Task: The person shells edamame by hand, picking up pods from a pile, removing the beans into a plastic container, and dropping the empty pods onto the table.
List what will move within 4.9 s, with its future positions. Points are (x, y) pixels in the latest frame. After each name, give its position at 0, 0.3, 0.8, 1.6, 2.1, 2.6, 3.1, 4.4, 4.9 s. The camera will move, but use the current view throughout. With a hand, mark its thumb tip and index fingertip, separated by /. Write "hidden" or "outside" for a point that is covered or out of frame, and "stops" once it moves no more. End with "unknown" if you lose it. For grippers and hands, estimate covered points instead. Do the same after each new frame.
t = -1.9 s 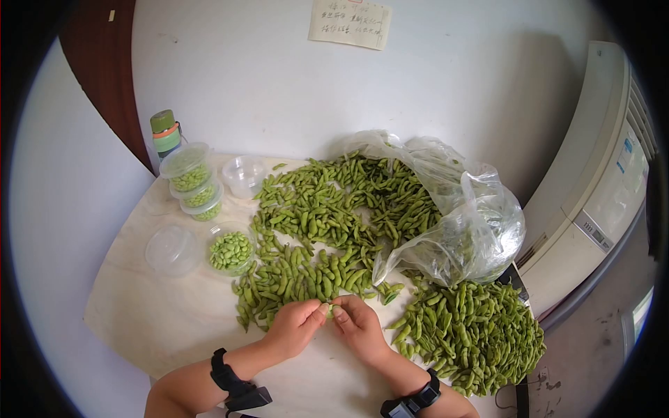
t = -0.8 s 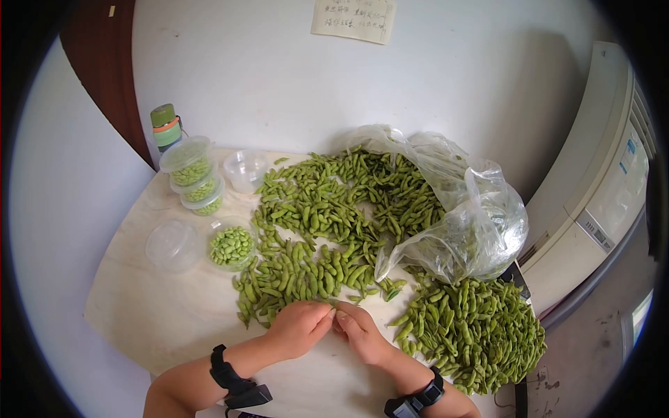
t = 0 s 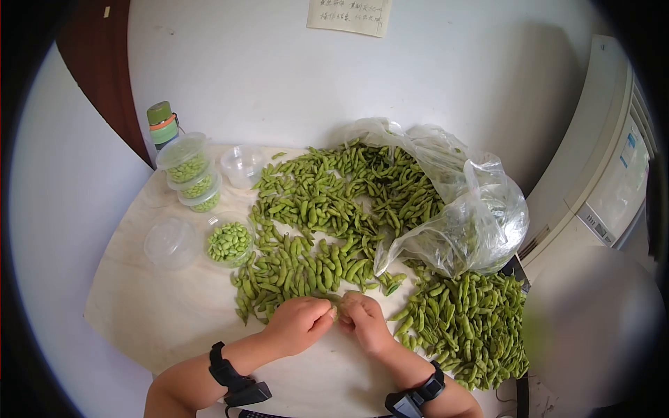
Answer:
green edamame pod: (336, 306) (342, 351) (329, 367) stops
green edamame pod: hidden hidden (334, 301) (335, 302) (339, 312) (336, 309) (333, 305) (344, 299) (347, 298)
left hand: (332, 316)/(319, 320) (340, 349)/(320, 348) (344, 353)/(325, 349) (329, 309)/(321, 307) (335, 319)/(325, 315) (329, 309)/(320, 318) (328, 309)/(319, 317) (327, 314)/(334, 296) (328, 316)/(336, 298)
right hand: (344, 301)/(342, 314) (367, 284)/(358, 295) (341, 309)/(340, 295) (341, 300)/(339, 313) (346, 313)/(347, 320) (339, 318)/(339, 326) (332, 308)/(328, 321) (340, 310)/(343, 319) (342, 309)/(341, 318)

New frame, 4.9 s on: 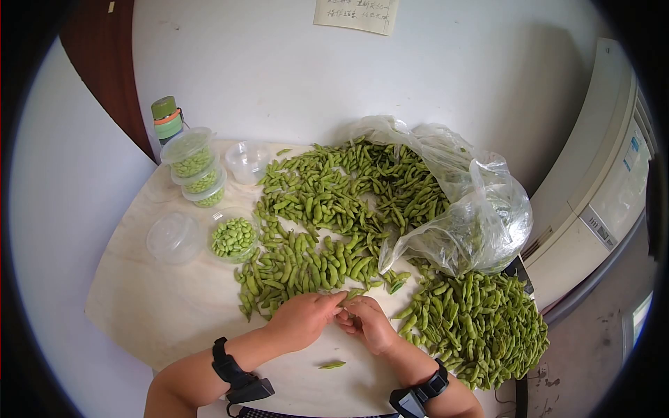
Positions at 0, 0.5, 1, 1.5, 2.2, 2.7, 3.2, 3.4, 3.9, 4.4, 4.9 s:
green edamame pod: (352, 296) (351, 299) (352, 298) (353, 297) (354, 299) (350, 304) (353, 296) (356, 296) (341, 294) (361, 339) (361, 339)
left hand: (332, 313)/(341, 295) (332, 318)/(342, 296) (332, 318)/(343, 295) (337, 309)/(342, 294) (333, 313)/(327, 310) (335, 308)/(326, 313) (337, 308)/(327, 314) (339, 313)/(330, 312) (339, 315)/(327, 313) (332, 316)/(330, 314) (316, 306)/(324, 299)
right hand: (347, 307)/(346, 316) (346, 308)/(349, 315) (345, 308)/(340, 313) (346, 309)/(340, 317) (347, 310)/(349, 320) (341, 316)/(336, 319) (342, 308)/(334, 311) (344, 309)/(334, 310) (353, 301)/(348, 310) (374, 285)/(362, 289) (364, 290)/(358, 293)

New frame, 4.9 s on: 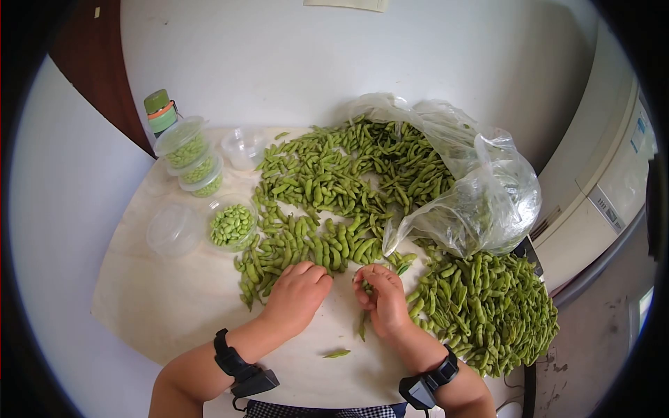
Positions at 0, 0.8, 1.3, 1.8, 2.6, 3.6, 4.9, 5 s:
green edamame pod: hidden (331, 278) (334, 278) (334, 280) (339, 279) (350, 292) (343, 287) (343, 287)
left hand: (317, 293)/(326, 284) (320, 284)/(327, 275) (324, 279)/(324, 272) (325, 280)/(326, 272) (329, 285)/(327, 281) (338, 306)/(338, 293) (334, 292)/(329, 298) (335, 291)/(331, 300)
right hand: (367, 274)/(361, 278) (362, 276)/(356, 281) (343, 284)/(340, 287) (341, 283)/(338, 294) (349, 280)/(346, 289) (354, 296)/(350, 295) (340, 287)/(341, 302) (340, 287)/(342, 303)

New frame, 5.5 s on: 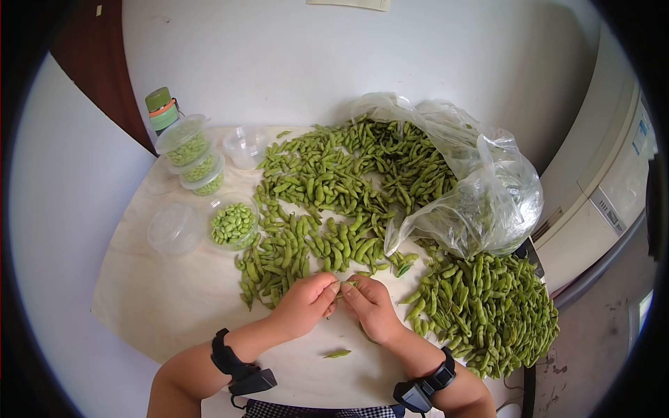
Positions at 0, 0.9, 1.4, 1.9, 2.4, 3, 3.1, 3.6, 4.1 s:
green edamame pod: (346, 284) (343, 278) (351, 291) (351, 302) hidden hidden hidden (351, 339) (351, 339)
handful of shelled edamame beans: hidden hidden (370, 292) (317, 262) (258, 224) hidden hidden hidden hidden
left hand: (339, 287)/(334, 298) (338, 290)/(331, 286) (340, 294)/(342, 287) (344, 303)/(344, 297) (342, 305)/(350, 299) (341, 311)/(345, 307) (345, 319)/(346, 316) (346, 318)/(344, 312) (331, 283)/(327, 276)
right hand: (344, 286)/(344, 296) (359, 274)/(351, 282) (368, 269)/(363, 275) (377, 269)/(377, 255) (259, 200)/(251, 207) (279, 185)/(267, 196) (305, 198)/(299, 207) (340, 273)/(335, 255) (340, 267)/(338, 270)

